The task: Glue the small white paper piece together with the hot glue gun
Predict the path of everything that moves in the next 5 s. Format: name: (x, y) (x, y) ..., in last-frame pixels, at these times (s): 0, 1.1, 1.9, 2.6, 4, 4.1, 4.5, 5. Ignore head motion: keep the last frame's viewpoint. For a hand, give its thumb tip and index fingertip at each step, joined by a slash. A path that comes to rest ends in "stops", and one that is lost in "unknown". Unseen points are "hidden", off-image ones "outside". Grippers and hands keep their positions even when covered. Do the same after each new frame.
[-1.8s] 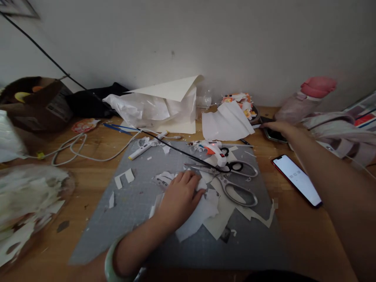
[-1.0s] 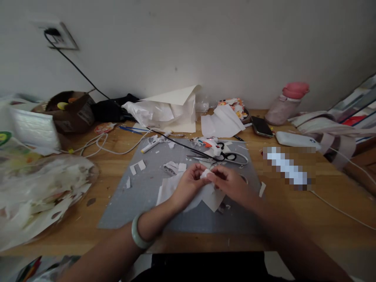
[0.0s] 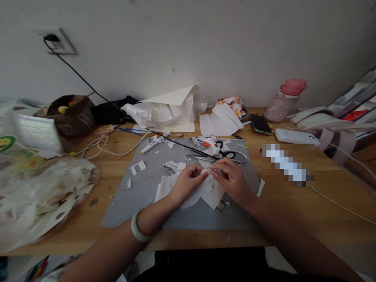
small white paper piece: (206, 171) (205, 172) (204, 170) (203, 170) (204, 173) (202, 169) (199, 165) (187, 157)
white hot glue gun: (210, 145) (210, 145) (210, 145) (210, 145) (210, 145) (210, 145) (209, 143) (240, 135)
left hand: (209, 173)/(204, 176) (209, 174)/(206, 174) (208, 173)/(205, 176) (208, 173)/(205, 176) (205, 167)/(198, 171) (203, 164)/(197, 169) (202, 165)/(197, 170) (188, 156)/(187, 165)
right hand: (211, 172)/(208, 170) (212, 171)/(208, 170) (210, 172)/(208, 174) (211, 169)/(211, 171) (217, 166)/(212, 167) (220, 156)/(217, 157) (209, 146)/(217, 153) (228, 145)/(230, 140)

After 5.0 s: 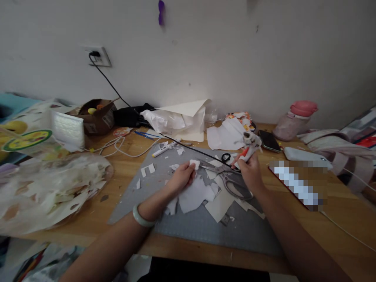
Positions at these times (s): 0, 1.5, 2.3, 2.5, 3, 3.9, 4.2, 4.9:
white hot glue gun: (248, 149) (222, 154) stops
left hand: (196, 164)/(193, 173) (189, 158)/(187, 169) stops
right hand: (235, 157)/(238, 153) (220, 160)/(224, 158) (223, 162)/(225, 160) (224, 161)/(225, 161) (224, 162)/(224, 159) stops

